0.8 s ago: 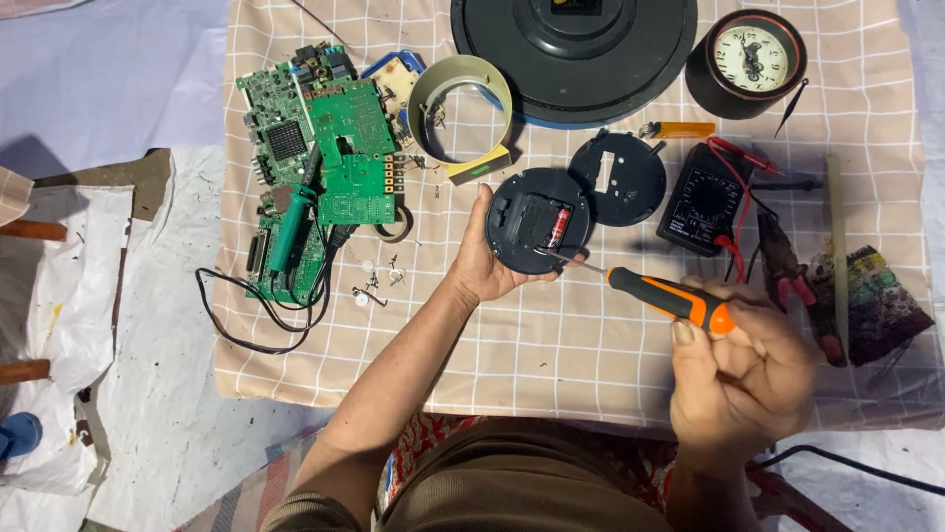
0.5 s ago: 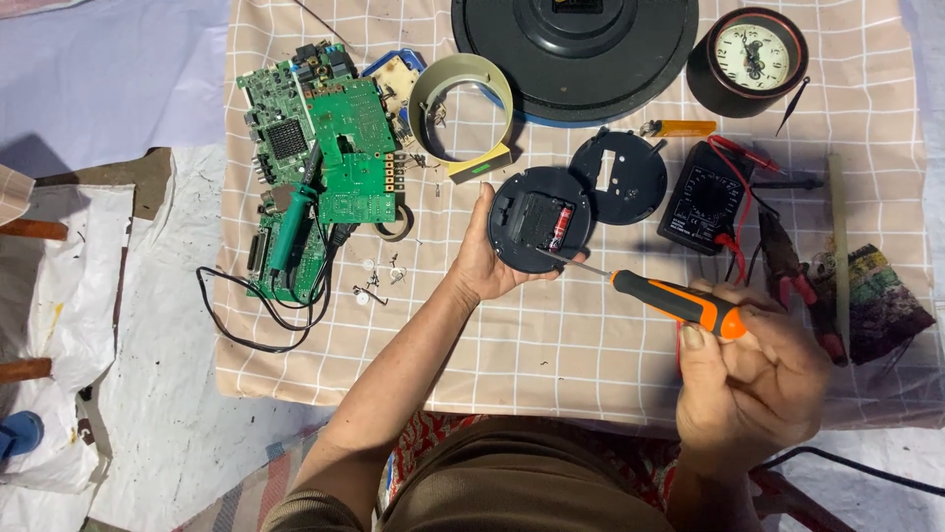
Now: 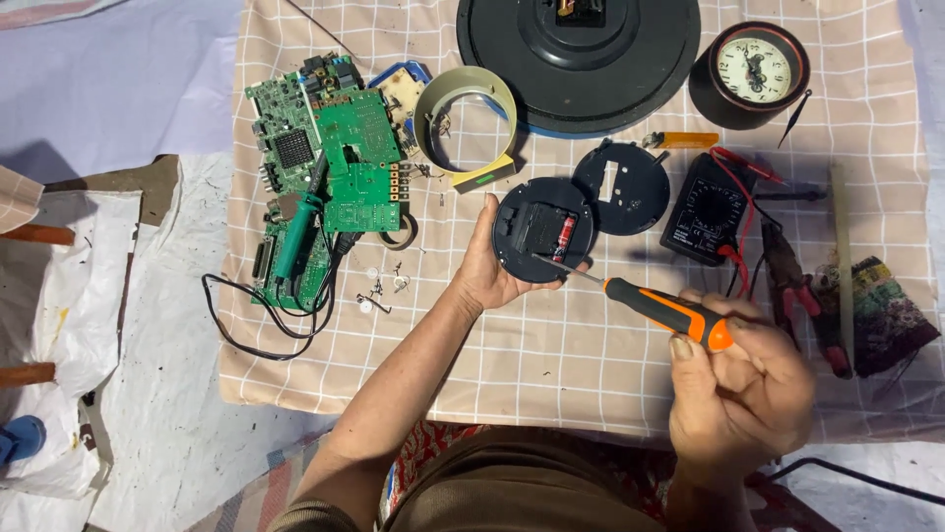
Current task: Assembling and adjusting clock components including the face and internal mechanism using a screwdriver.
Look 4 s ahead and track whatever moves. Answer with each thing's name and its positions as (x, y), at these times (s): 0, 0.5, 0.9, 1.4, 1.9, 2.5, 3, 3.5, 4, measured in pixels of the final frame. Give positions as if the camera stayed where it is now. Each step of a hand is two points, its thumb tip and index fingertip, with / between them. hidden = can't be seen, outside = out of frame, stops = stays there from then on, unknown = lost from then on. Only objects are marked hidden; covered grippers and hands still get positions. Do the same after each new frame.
round clock movement with black back and white dial: (543, 229) (544, 230) (545, 231) (544, 231) (546, 231) (542, 228) (540, 234) (511, 235) (520, 231)
orange and black screwdriver: (636, 299) (630, 294) (635, 295) (634, 296) (634, 294) (620, 296) (728, 307) (666, 272) (636, 263)
left hand: (488, 195)/(568, 212) (491, 196)/(567, 212) (491, 198)/(563, 214) (492, 197)/(568, 212) (492, 197)/(570, 215) (489, 195)/(568, 214) (486, 202)/(565, 214) (503, 250)/(503, 213) (561, 270)/(512, 204)
right hand: (682, 340)/(736, 329) (675, 339)/(733, 330) (679, 339)/(736, 330) (682, 335)/(737, 328) (675, 334)/(730, 326) (658, 329)/(683, 301) (824, 351)/(871, 345) (712, 305)/(734, 312) (663, 295)/(683, 294)

